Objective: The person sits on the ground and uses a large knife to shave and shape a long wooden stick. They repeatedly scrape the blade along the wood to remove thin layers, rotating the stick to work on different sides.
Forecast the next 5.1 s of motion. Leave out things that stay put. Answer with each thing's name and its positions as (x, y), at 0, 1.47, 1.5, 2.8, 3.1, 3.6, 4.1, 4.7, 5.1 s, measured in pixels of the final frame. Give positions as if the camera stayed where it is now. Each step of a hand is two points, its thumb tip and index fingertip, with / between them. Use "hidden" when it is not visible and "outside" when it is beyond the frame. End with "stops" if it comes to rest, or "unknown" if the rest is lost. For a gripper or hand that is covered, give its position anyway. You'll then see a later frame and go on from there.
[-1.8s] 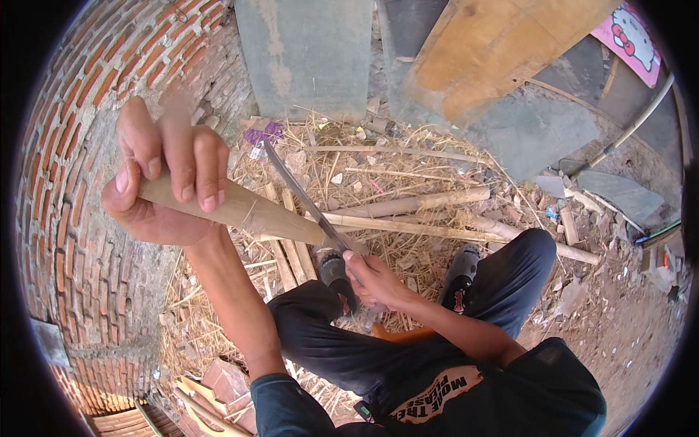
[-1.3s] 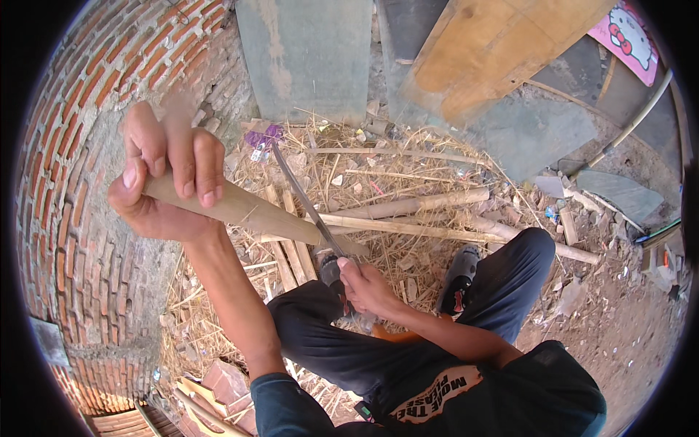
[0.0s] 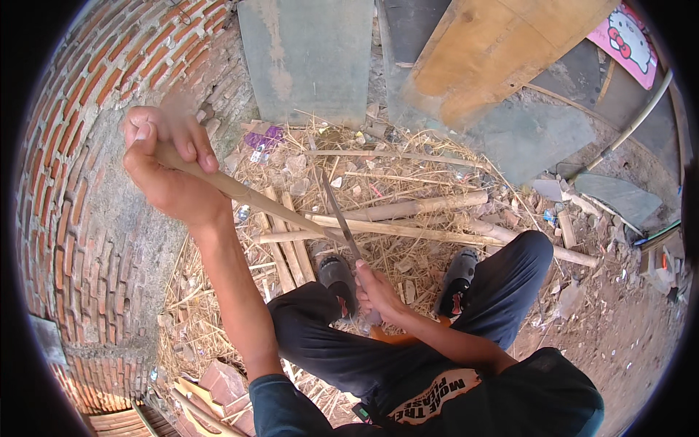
long flat bamboo strip: (291, 217) (291, 218) (291, 218) (299, 230) (287, 225) (321, 186) (280, 201) (322, 289) (332, 287)
large knife: (345, 228) (341, 174) (341, 166) (338, 219) (391, 245) (424, 234) (427, 236) (476, 183) (507, 171)
left hand: (137, 127)/(165, 134) (138, 134)/(156, 146) (139, 134)/(157, 146) (125, 170)/(146, 173) (109, 159)/(153, 94) (366, 205)/(329, 147) (216, 148)/(233, 171) (125, 359)/(140, 364) (169, 351)/(180, 344)
right hand: (360, 261)/(360, 286) (364, 252)/(362, 282) (361, 254)/(359, 282) (359, 258)/(364, 280) (399, 274)/(405, 289) (427, 268)/(434, 281) (432, 272)/(436, 284) (456, 227)/(453, 240) (475, 210)/(474, 217)

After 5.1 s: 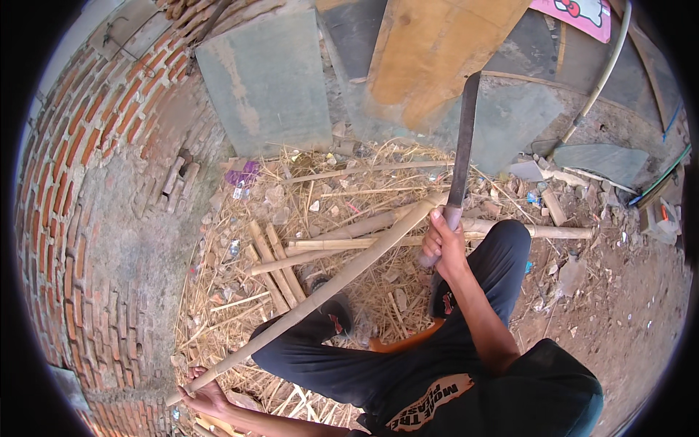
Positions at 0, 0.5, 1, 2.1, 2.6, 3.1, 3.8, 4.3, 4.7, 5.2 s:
long flat bamboo strip: (308, 306) (310, 310) (305, 320) (230, 263) (238, 259) (237, 268) (241, 282) (239, 290) (239, 287) (236, 313)
large knife: (461, 166) (456, 182) (446, 199) (407, 230) (397, 240) (372, 245) (366, 260) (356, 233) (369, 264) (375, 255)
left hand: (179, 382)/(188, 375) (184, 390)/(200, 382) (166, 393)/(181, 382) (141, 271)/(162, 248) (156, 269)/(176, 243) (165, 277)/(182, 255) (175, 296)/(188, 280) (185, 302)/(191, 290) (196, 297)/(197, 287) (186, 335)/(188, 329)
right hand: (433, 212)/(436, 218) (423, 214)/(427, 213) (424, 227)/(429, 230) (405, 255)/(406, 266) (402, 264)/(401, 277) (385, 266)/(387, 280) (380, 275)/(389, 291) (377, 265)/(380, 280) (383, 277)/(394, 294) (392, 272)/(398, 290)

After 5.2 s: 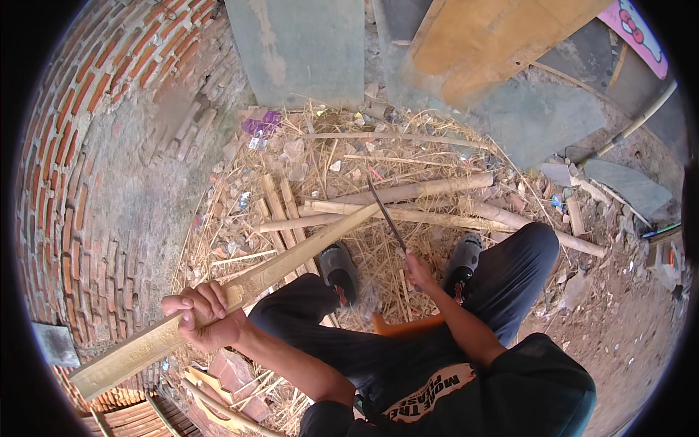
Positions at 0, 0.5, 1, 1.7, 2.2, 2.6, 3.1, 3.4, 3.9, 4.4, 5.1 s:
long flat bamboo strip: (242, 288) (265, 304) (270, 307) (293, 332) (285, 330) stops
large knife: (393, 228) (386, 237) (380, 245) (392, 267) (394, 270) (374, 241) (390, 267) (390, 264) (396, 258) (394, 258) (392, 267)
left hand: (184, 312)/(186, 306) (229, 312)/(232, 305) (253, 312)/(255, 305) (272, 350)/(281, 348) (259, 343)/(265, 342) (260, 345)/(265, 343) (259, 340)/(263, 339) (259, 339)/(264, 337) (264, 334)/(269, 332) (257, 343)/(262, 340) (259, 342)/(264, 339)
right hand: (408, 249)/(411, 269) (400, 255)/(405, 274) (399, 266)/(409, 283) (404, 279)/(418, 293) (403, 284)/(418, 295) (394, 270)/(402, 284) (402, 277)/(415, 294) (401, 276)/(414, 291) (405, 264)/(422, 276) (404, 268)/(421, 283) (404, 275)/(416, 284)

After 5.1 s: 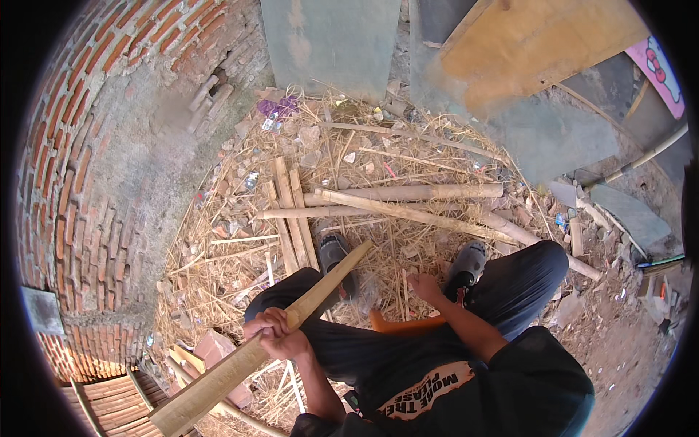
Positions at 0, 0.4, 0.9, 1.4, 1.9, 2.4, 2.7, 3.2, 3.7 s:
large knife: (395, 265) (396, 261) (396, 262) (396, 261) (397, 270) (389, 237) (398, 264) stops
right hand: (406, 275)/(417, 284) (407, 269)/(421, 283) (407, 271)/(420, 285) (407, 272)/(422, 287) (408, 271)/(422, 287) (409, 260)/(419, 277) (408, 273)/(419, 289) stops

